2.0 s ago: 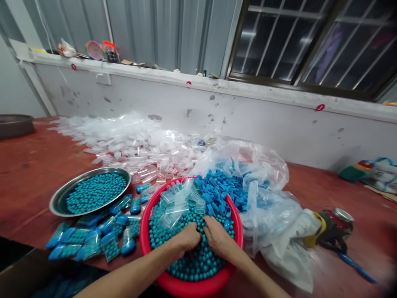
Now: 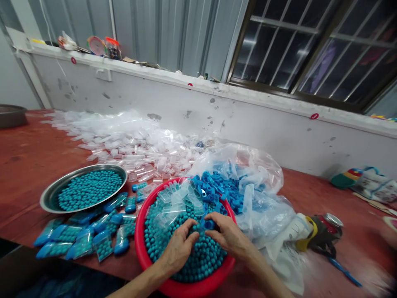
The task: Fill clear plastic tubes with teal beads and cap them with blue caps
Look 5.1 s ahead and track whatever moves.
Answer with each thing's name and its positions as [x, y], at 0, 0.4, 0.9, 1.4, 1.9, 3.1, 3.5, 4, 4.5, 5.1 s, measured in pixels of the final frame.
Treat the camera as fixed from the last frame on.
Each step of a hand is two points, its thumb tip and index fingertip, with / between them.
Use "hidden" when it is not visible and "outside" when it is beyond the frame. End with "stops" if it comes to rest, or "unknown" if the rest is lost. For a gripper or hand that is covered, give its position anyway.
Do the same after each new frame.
clear plastic tube: [197, 233] [195, 231] [194, 234] [190, 236] [195, 234] [114, 214] hidden hidden hidden hidden
blue cap: [208, 224] [201, 221] [197, 221] [193, 224] [200, 222] [125, 205] hidden hidden hidden hidden
clear plastic tube: hidden hidden hidden hidden hidden hidden [165, 239] [181, 245] [185, 235] [185, 228]
left hand: [200, 234]/[201, 234] [199, 231]/[199, 230] [198, 231]/[196, 217] [195, 226]/[195, 218] [198, 229]/[198, 220] [118, 208]/[117, 196] [142, 217]/[147, 208] [172, 246]/[185, 230] [182, 239]/[187, 231] [189, 228]/[189, 221]
right hand: [208, 233]/[203, 223] [204, 225]/[196, 212] [202, 222]/[194, 224] [200, 234]/[191, 223] [200, 233]/[199, 211] [193, 233]/[189, 222] [167, 252]/[170, 229] [184, 248]/[175, 243] [194, 237]/[187, 229] [189, 240]/[192, 237]

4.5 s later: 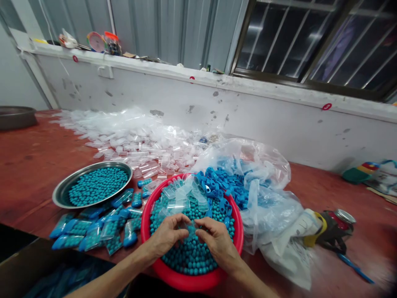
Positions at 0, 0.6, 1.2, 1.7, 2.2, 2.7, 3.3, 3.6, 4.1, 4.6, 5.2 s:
blue cap: hidden hidden hidden hidden hidden hidden [208, 217] [198, 216] [194, 221] [195, 221] [192, 219]
left hand: [187, 234]/[191, 226] [193, 223]/[194, 216] [195, 232]/[196, 228] [189, 243]/[192, 237] [203, 231]/[206, 226] [200, 225]/[200, 223] [197, 224]/[195, 224] [197, 221]/[196, 222] [194, 222]/[195, 213] stops
right hand: [199, 231]/[192, 224] [193, 235]/[197, 232] [204, 244]/[201, 240] [216, 235]/[213, 235] [215, 218]/[205, 215] [213, 210]/[209, 205] [211, 218]/[208, 216] [202, 219]/[194, 220] [199, 226]/[197, 237] [204, 218]/[200, 203] [185, 246]/[190, 211]

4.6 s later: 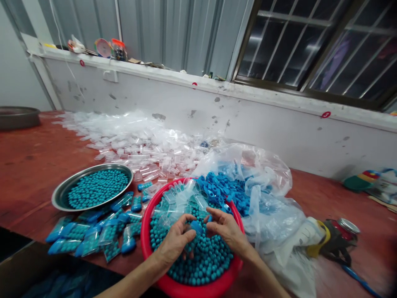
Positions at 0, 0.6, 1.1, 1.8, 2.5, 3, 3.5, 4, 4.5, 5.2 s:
clear plastic tube: [193, 237] [192, 238] [183, 231] hidden hidden hidden hidden hidden hidden hidden
blue cap: [196, 227] [193, 225] [187, 221] hidden hidden hidden hidden hidden hidden hidden
clear plastic tube: hidden hidden hidden [178, 211] [188, 225] [195, 235] [192, 234] [194, 231] [193, 235] [195, 236]
left hand: [199, 231]/[197, 221] [197, 230]/[198, 220] [184, 222]/[186, 216] [180, 215]/[180, 206] [196, 245]/[198, 240] [205, 240]/[209, 229] [202, 230]/[200, 229] [203, 228]/[198, 224] [204, 228]/[197, 226] [203, 232]/[201, 219]
right hand: [206, 224]/[202, 209] [185, 254]/[191, 217] [190, 244]/[193, 211] [208, 209]/[205, 207] [216, 233]/[210, 230] [226, 219]/[215, 211] [221, 210]/[216, 208] [209, 225]/[202, 223] [211, 228]/[201, 225] [205, 223]/[197, 228]

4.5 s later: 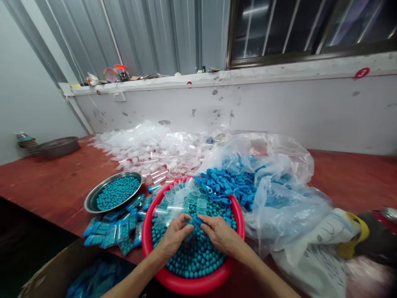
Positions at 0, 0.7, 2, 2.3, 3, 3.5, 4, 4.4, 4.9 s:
clear plastic tube: [190, 231] [196, 233] [198, 237] [199, 240] [150, 218] [120, 255] stops
blue cap: [197, 221] [200, 221] [196, 225] [197, 228] [157, 210] [110, 258] stops
clear plastic tube: [202, 206] [202, 206] [202, 206] [202, 206] [202, 206] [201, 211] [200, 217] [213, 212] [200, 226]
clear plastic tube: hidden hidden hidden hidden hidden hidden hidden [188, 211] [183, 204]
left hand: [195, 224]/[192, 222] [193, 229]/[197, 216] [192, 233]/[196, 220] [194, 235]/[198, 226] [146, 215]/[149, 202] [180, 222]/[188, 212] [195, 221]/[198, 221] [189, 208]/[197, 202] [198, 229]/[203, 224]
right hand: [203, 224]/[195, 222] [196, 220]/[190, 224] [180, 267]/[191, 215] [184, 259]/[187, 216] [198, 222]/[201, 205] [204, 210]/[205, 207] [201, 219]/[199, 217] [214, 211]/[216, 210] [202, 223]/[205, 224]

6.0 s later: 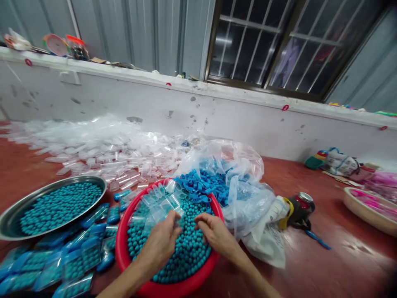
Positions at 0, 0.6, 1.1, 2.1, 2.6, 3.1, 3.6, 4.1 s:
clear plastic tube: [178, 217] hidden hidden [172, 236] [173, 232] [174, 232] [176, 234] [174, 238]
blue cap: hidden hidden hidden hidden [187, 219] [184, 219] [182, 220] [180, 225]
left hand: [179, 230]/[182, 225] [202, 224]/[197, 226] unknown
right hand: [196, 222]/[192, 225] [207, 216]/[205, 221] [201, 212]/[198, 214] [204, 221]/[197, 221] [191, 223]/[183, 215] [189, 222]/[183, 216] [187, 222]/[181, 219] [190, 230]/[179, 224]

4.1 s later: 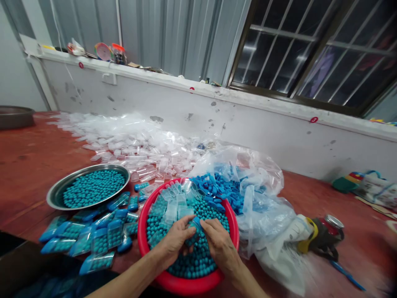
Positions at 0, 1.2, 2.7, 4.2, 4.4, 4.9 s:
clear plastic tube: [192, 234] [192, 237] [139, 221] hidden hidden hidden
blue cap: [196, 223] [195, 227] [148, 212] hidden hidden hidden
clear plastic tube: hidden hidden [159, 246] hidden [191, 230] [189, 231]
left hand: [199, 227]/[197, 216] [198, 230]/[199, 221] [147, 216]/[149, 206] [199, 231]/[197, 228] [199, 228]/[199, 223] [195, 223]/[192, 225]
right hand: [206, 230]/[196, 222] [201, 234]/[194, 237] [193, 236]/[191, 217] [201, 218]/[197, 221] [206, 217]/[201, 214] [210, 215]/[206, 204]

